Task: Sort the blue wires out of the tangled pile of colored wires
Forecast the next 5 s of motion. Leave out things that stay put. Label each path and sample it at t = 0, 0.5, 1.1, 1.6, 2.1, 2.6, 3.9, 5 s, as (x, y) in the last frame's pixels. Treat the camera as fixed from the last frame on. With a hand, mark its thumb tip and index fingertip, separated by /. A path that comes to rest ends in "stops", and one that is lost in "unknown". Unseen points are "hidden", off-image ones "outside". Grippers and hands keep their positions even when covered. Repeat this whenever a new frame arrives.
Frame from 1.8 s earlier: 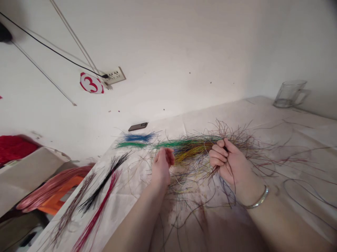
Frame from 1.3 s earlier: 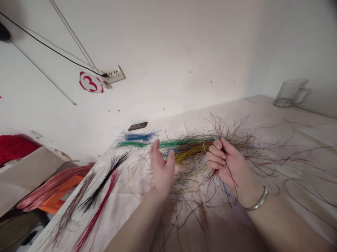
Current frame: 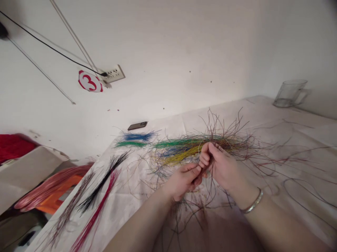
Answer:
bunch of brown wires: (207, 160) (202, 160) (188, 167) (180, 167) (190, 165) (184, 165) (162, 161) (185, 169)
left hand: (201, 165)/(203, 177) (201, 166)/(199, 177) (192, 157)/(198, 165) (173, 149)/(175, 160) (193, 163)/(202, 155) (175, 150)/(182, 163) (155, 147)/(162, 158) (183, 158)/(191, 171)
right hand: (209, 143)/(206, 152) (203, 147)/(199, 154) (186, 172)/(184, 174) (182, 174)/(187, 185) (192, 169)/(192, 171) (187, 171)/(191, 177) (192, 158)/(184, 168) (197, 156)/(191, 168)

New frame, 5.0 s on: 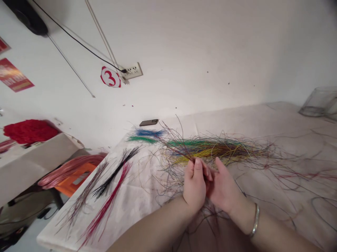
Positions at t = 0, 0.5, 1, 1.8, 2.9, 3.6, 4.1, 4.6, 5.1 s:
bunch of brown wires: (200, 170) (201, 168) (208, 169) (220, 167) (216, 166) (217, 158) (219, 166) (209, 168) (191, 159)
left hand: (199, 159)/(206, 172) (200, 159)/(206, 172) (213, 165)/(214, 172) (220, 171)/(216, 183) (215, 167)/(214, 179) (199, 155)/(202, 162) (213, 163)/(226, 179) (210, 161)/(214, 170) (186, 148)/(188, 150)
right hand: (212, 158)/(206, 169) (212, 159)/(200, 163) (204, 165)/(200, 160) (228, 147)/(217, 155) (218, 150)/(216, 163) (245, 142)/(246, 150) (220, 151)/(219, 165) (214, 154)/(215, 166) (199, 189)/(197, 157)

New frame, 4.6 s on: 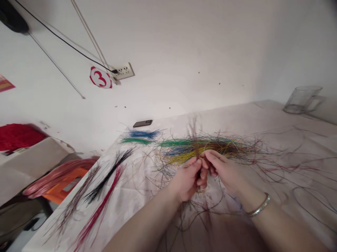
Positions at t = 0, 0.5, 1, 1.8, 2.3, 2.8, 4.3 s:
bunch of brown wires: (200, 166) (183, 159) (186, 161) (187, 164) (188, 164) (186, 161) (184, 163)
left hand: (201, 159)/(205, 168) (179, 148)/(180, 150) (181, 150)/(184, 152) (183, 151)/(187, 154) (185, 151)/(187, 154) (182, 150)/(184, 152) (182, 151)/(187, 157)
right hand: (205, 153)/(206, 164) (192, 188)/(190, 157) (193, 179)/(190, 159) (194, 176)/(192, 161) (194, 178)/(192, 162) (196, 188)/(193, 169) (192, 185)/(196, 190)

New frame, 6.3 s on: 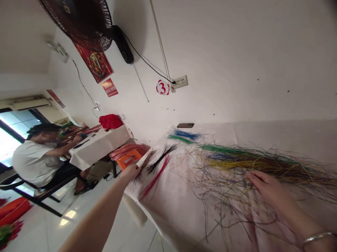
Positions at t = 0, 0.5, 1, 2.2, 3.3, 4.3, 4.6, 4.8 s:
bunch of brown wires: (140, 170) (143, 168) (146, 165) stops
thin white wires: hidden hidden hidden hidden (268, 171) (220, 169) (216, 168) (216, 168)
left hand: (141, 168)/(139, 165) (159, 157)/(158, 153) outside/(291, 215) (298, 201)/(307, 185) (253, 187)/(260, 194) (196, 147)/(196, 153) (187, 145)/(185, 150) (181, 145)/(180, 149)
right hand: (246, 174)/(245, 178) (244, 175)/(243, 180) (275, 162)/(266, 164) (242, 168)/(238, 169) (276, 159)/(268, 161) (238, 180)/(238, 187) (240, 179)/(239, 185) (246, 178)/(243, 184)

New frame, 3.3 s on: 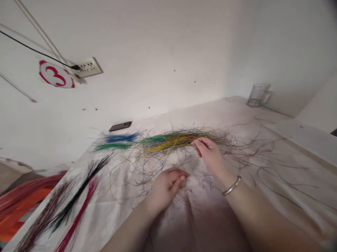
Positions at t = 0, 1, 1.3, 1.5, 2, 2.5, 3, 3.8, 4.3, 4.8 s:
thin white wires: (192, 155) (159, 170) (155, 171) (155, 170) (158, 165) (174, 156) (197, 154) stops
left hand: (185, 177)/(191, 178) (129, 156)/(128, 164) (116, 158)/(113, 167) (108, 161)/(106, 168) (97, 166)/(94, 173) (100, 166)/(99, 171) (108, 164)/(106, 167) (151, 165)/(154, 161) (147, 166)/(149, 166) (148, 159)/(151, 158)
right hand: (194, 142)/(191, 145) (175, 172)/(177, 179) (177, 171)/(177, 177) (180, 167)/(180, 174) (188, 156)/(188, 162) (195, 143)/(197, 147) (205, 141)/(211, 144) (201, 146)/(209, 149) (201, 148)/(208, 150) (198, 148)/(206, 152)

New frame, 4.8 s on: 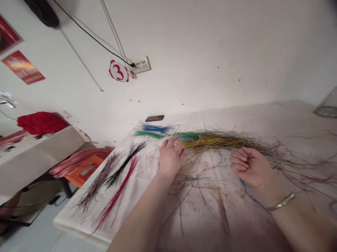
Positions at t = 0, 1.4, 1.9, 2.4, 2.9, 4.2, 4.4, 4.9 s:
thin white wires: (237, 158) (233, 151) (233, 150) (228, 165) (229, 159) (214, 169) (221, 161) (236, 158)
left hand: (183, 150)/(184, 150) (177, 154)/(178, 153) (221, 182)/(215, 151) (216, 173)/(216, 178) (207, 169)/(205, 168) (215, 171)/(216, 175) (210, 168)/(213, 173) (198, 161)/(198, 167)
right hand: (241, 151)/(250, 157) (248, 142)/(246, 145) (233, 145)/(229, 155) (237, 145)/(242, 155) (246, 146)/(244, 146) (210, 163)/(201, 163) (229, 148)/(225, 158) (256, 142)/(263, 153)

